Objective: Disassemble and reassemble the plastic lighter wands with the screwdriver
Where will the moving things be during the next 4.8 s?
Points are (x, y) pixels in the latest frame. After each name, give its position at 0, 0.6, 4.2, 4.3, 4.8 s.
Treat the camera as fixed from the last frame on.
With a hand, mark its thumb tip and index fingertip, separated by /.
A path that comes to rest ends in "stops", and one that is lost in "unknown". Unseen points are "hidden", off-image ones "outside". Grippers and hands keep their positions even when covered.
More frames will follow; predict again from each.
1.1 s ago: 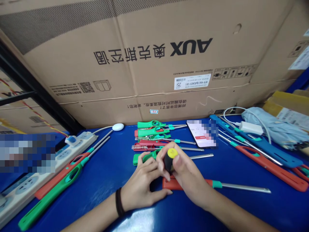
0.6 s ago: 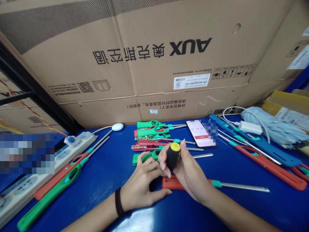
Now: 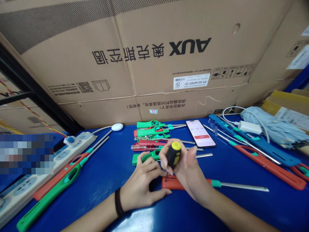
left hand: (172, 192)/(169, 178) (172, 192)/(168, 179) (171, 185)/(169, 179) (170, 184)/(170, 179) (168, 179)/(170, 178)

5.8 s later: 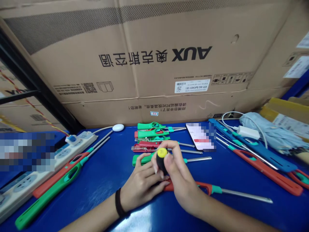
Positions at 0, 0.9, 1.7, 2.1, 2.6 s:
black and yellow screwdriver: (163, 162) (172, 159) (177, 156) (195, 160) (191, 185)
left hand: (166, 180)/(167, 179) (172, 193)/(169, 178) (169, 186)/(170, 183) (170, 197)/(173, 190) (170, 191)/(170, 193)
right hand: (164, 152)/(159, 152) (181, 142)/(163, 155) (184, 137)/(165, 150) (178, 175)/(173, 168) (180, 207)/(179, 187)

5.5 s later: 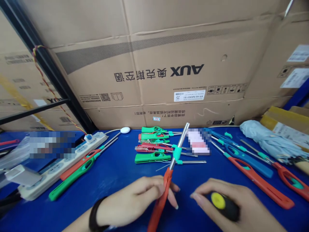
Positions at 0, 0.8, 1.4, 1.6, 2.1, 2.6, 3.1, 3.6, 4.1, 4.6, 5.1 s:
black and yellow screwdriver: (228, 208) (207, 199) (210, 202) (211, 202) (210, 203) (205, 196) (207, 202) (200, 202) (234, 198) (191, 164) (192, 178)
red lighter wand with metal tube: (165, 189) (179, 195) (183, 201) (185, 204) (183, 200) (185, 187) (175, 184) (180, 179) (178, 180) (170, 173) (170, 173)
red lighter casing half: hidden hidden hidden hidden hidden hidden (171, 204) (176, 190) (171, 189) (165, 189) (165, 189)
clear lighter fuel tank: hidden hidden hidden hidden hidden hidden (167, 223) (174, 222) (158, 209) (158, 209) (159, 206)
left hand: (168, 185)/(180, 211) (183, 213)/(184, 217) (184, 227)/(186, 225) (185, 231)/(186, 230) (186, 231)/(183, 226) (180, 204)/(180, 201) (176, 178)/(176, 183) (185, 202)/(182, 180) (180, 185)/(174, 187) (169, 161)/(168, 163) (162, 206)/(158, 200)
right hand: (196, 198)/(197, 203) (182, 194)/(182, 191) (186, 202)/(184, 194) (188, 205)/(184, 197) (186, 204)/(181, 192) (185, 192)/(185, 185) (185, 178)/(189, 185) (186, 176)/(188, 180) (205, 190)/(202, 192) (180, 164)/(174, 160) (179, 181)/(175, 182)

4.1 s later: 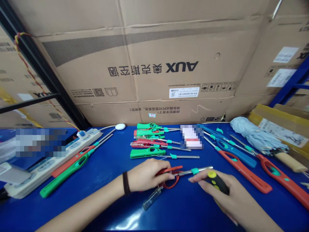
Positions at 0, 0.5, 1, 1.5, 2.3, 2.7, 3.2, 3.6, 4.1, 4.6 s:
black and yellow screwdriver: (221, 185) (184, 157) (185, 170) (180, 184) (183, 177) (181, 167) (184, 165) (183, 163) (183, 162) (178, 164)
red lighter wand with metal tube: (171, 172) (165, 166) (165, 166) (165, 166) (166, 165) (167, 166) (167, 166) (169, 167) stops
clear lighter fuel tank: (152, 199) (152, 200) (154, 197) (158, 183) (157, 177) (158, 174) stops
teal plastic lighter trigger: hidden (164, 166) (164, 166) (164, 166) (164, 166) (167, 166) (169, 163) (168, 158) (169, 155) (167, 160)
left hand: (174, 177)/(168, 179) (163, 155)/(162, 157) (156, 198)/(153, 192) (158, 187)/(162, 184) (159, 180)/(162, 174) (163, 169)/(163, 166) (162, 167)/(163, 166) (164, 167)/(165, 168) (164, 165)/(166, 167) (165, 163)/(166, 165)
right hand: (196, 180)/(193, 182) (174, 157)/(168, 154) (173, 173)/(169, 174) (171, 186)/(166, 191) (169, 181)/(167, 180) (171, 169)/(173, 167) (176, 166)/(176, 165) (174, 161)/(174, 162) (174, 160)/(173, 160) (173, 163)/(172, 164)

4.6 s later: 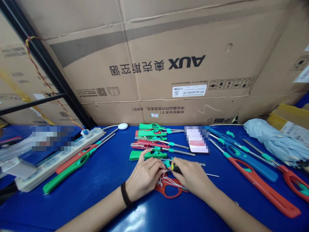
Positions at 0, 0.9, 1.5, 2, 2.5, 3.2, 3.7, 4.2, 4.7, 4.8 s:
black and yellow screwdriver: (180, 169) (187, 176) (194, 166) (187, 181) (188, 174) (205, 149) (206, 149) (206, 156) (192, 173) (192, 172)
red lighter wand with metal tube: (168, 175) (171, 174) (171, 174) (172, 175) (172, 169) (179, 172) (164, 166) (161, 165) stops
red lighter casing half: (164, 187) (164, 187) (164, 187) (168, 188) (170, 174) (172, 170) (158, 165) (154, 165) stops
teal plastic lighter trigger: (168, 164) (174, 174) (176, 176) hidden hidden (177, 167) (162, 162) stops
left hand: (164, 168)/(165, 171) (137, 188)/(137, 186) (153, 167)/(152, 169) (163, 191)/(163, 192) (162, 171)/(162, 173) (165, 176)/(173, 164) (153, 171)/(157, 158) (133, 166)/(134, 157) (141, 178)/(145, 167) (142, 179)/(146, 168)
right hand: (174, 168)/(173, 169) (175, 177)/(175, 174) (181, 161)/(183, 166) (175, 203)/(178, 184) (176, 176)/(178, 177) (191, 143)/(193, 147) (195, 141)/(195, 146) (193, 150)/(192, 152) (181, 166)/(180, 171) (181, 165)/(181, 170)

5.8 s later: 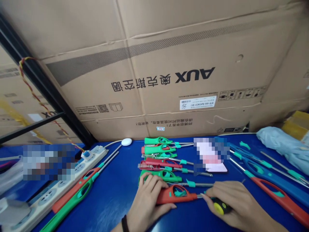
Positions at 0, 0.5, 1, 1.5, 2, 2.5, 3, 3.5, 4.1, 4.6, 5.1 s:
black and yellow screwdriver: (224, 207) (219, 216) (214, 214) (210, 228) (214, 220) (219, 207) (216, 206) (212, 208) (215, 202) (225, 196) (227, 203)
red lighter wand with metal tube: (181, 195) (180, 197) (182, 211) (186, 228) (185, 217) (188, 218) stops
red lighter casing half: (174, 195) (173, 217) outside outside outside outside outside outside stops
clear lighter fuel tank: hidden (161, 198) (163, 213) (166, 230) (166, 217) (165, 227) outside outside outside (172, 229) (172, 229)
teal plastic lighter trigger: (180, 192) (178, 196) (182, 209) (187, 226) (188, 216) (195, 199) (193, 198) (191, 201) stops
left hand: (176, 207)/(169, 190) outside/(167, 224) (172, 222)/(169, 208) outside/(176, 227) outside/(172, 214) outside/(175, 230) outside outside (180, 210)/(185, 202) (184, 206)/(187, 201) (180, 206)/(184, 199)
right hand: (209, 194)/(209, 201) (203, 206)/(204, 211) (202, 216)/(199, 215) (200, 231)/(199, 231) (206, 218)/(199, 224) (210, 206)/(205, 209) (208, 205)/(204, 208) (208, 209)/(205, 214) (202, 206)/(198, 200) (216, 197)/(210, 191) (198, 205)/(201, 205)

